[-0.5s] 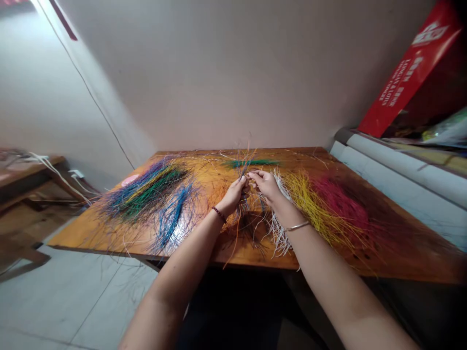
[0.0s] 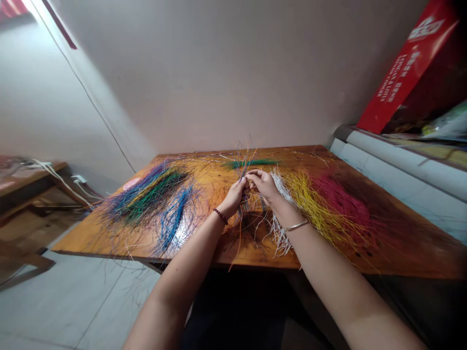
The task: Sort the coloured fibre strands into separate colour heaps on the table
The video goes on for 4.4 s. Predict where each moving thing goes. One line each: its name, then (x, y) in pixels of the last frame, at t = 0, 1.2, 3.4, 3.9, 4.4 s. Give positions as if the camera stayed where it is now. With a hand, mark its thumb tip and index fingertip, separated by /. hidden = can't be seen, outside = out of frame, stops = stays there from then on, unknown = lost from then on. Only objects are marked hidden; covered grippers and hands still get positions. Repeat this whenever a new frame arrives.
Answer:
right hand: (246, 174)/(247, 175) (255, 166)/(255, 167) (203, 169)/(205, 175) (247, 171)/(245, 178) (258, 163)/(255, 169)

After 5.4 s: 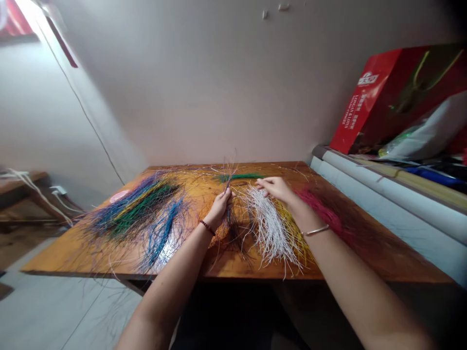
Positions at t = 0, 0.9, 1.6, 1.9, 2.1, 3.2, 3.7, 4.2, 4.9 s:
bunch of mixed-colour fibre strands: (228, 192) (238, 196) (232, 195) (228, 195) (225, 194) (227, 198) (225, 198) (224, 198) (233, 194)
left hand: (232, 189)/(235, 197) (239, 193)/(246, 200) (235, 190)/(235, 200) (232, 189)/(232, 200) stops
right hand: (258, 180)/(258, 186) (246, 188)/(245, 191) (256, 183)/(255, 185) (267, 178)/(266, 179) (266, 180)/(265, 181) (246, 177)/(245, 177) unknown

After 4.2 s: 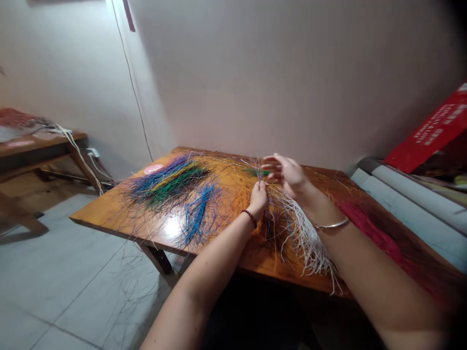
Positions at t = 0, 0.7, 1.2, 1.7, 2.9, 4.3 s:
bunch of mixed-colour fibre strands: (263, 191) (279, 188) (283, 190) (283, 192) (286, 188) (288, 189)
left hand: (266, 180)/(269, 181) (288, 185)/(284, 194) (284, 192)/(284, 197) (283, 194)/(283, 197) (284, 195)/(287, 196) (285, 195)/(284, 201)
right hand: (272, 155)/(262, 160) (289, 182)/(284, 184) (285, 186)/(281, 183) (282, 189)/(279, 185) (289, 182)/(287, 185) (294, 181)/(291, 185)

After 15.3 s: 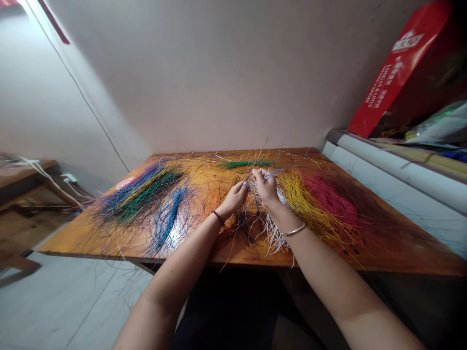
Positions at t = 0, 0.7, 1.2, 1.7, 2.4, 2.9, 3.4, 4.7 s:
right hand: (253, 169)/(255, 179) (246, 175)/(248, 173) (248, 173)/(248, 174) (251, 172)/(253, 183) (246, 175)/(248, 176) (246, 176)/(247, 178) (250, 178)/(248, 181) (257, 168)/(258, 171)

